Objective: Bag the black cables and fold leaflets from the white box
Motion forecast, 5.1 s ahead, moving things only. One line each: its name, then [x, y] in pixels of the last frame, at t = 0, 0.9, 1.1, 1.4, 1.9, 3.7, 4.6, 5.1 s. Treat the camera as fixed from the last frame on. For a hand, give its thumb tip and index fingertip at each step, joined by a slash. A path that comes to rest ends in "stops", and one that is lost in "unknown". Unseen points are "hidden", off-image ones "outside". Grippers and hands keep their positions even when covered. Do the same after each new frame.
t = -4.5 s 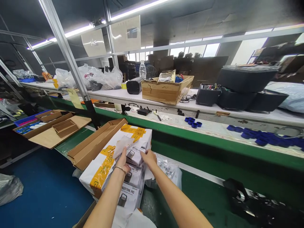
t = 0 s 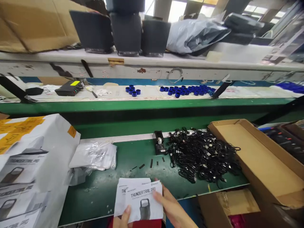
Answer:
stack of white printed leaflets: [140, 200] [146, 179] [144, 174] [138, 149] [138, 147] [143, 149] stops
right hand: [155, 192]/[152, 183] [152, 183]/[153, 167] [150, 178]/[152, 167] [147, 147]/[147, 145] [161, 154]/[167, 149] outside/[8, 205] outside outside

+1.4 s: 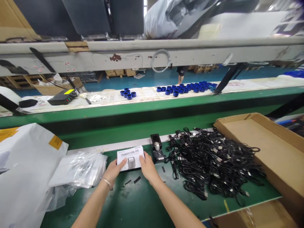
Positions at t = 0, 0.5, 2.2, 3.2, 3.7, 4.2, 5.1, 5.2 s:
stack of white printed leaflets: [131, 158] [131, 156] [137, 157] stops
left hand: [126, 158]/[127, 159] [124, 155]/[120, 153] outside unknown
right hand: [141, 156]/[141, 152] [157, 162]/[165, 156] outside unknown

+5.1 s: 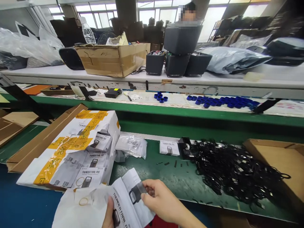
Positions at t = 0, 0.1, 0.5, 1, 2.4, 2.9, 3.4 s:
stack of white printed leaflets: [129, 200] [134, 200] [140, 198] [151, 181] [170, 179] [172, 144] [172, 144]
left hand: [118, 197]/[117, 190] [123, 195]/[120, 188] [135, 187]/[139, 185] [137, 185]/[136, 175] [161, 182]/[160, 171] unknown
right hand: [144, 196]/[139, 200] [148, 193]/[142, 193] [171, 171]/[168, 166] [155, 187]/[154, 188] [182, 187]/[179, 172] [179, 147]/[179, 144] [180, 145]/[177, 146]

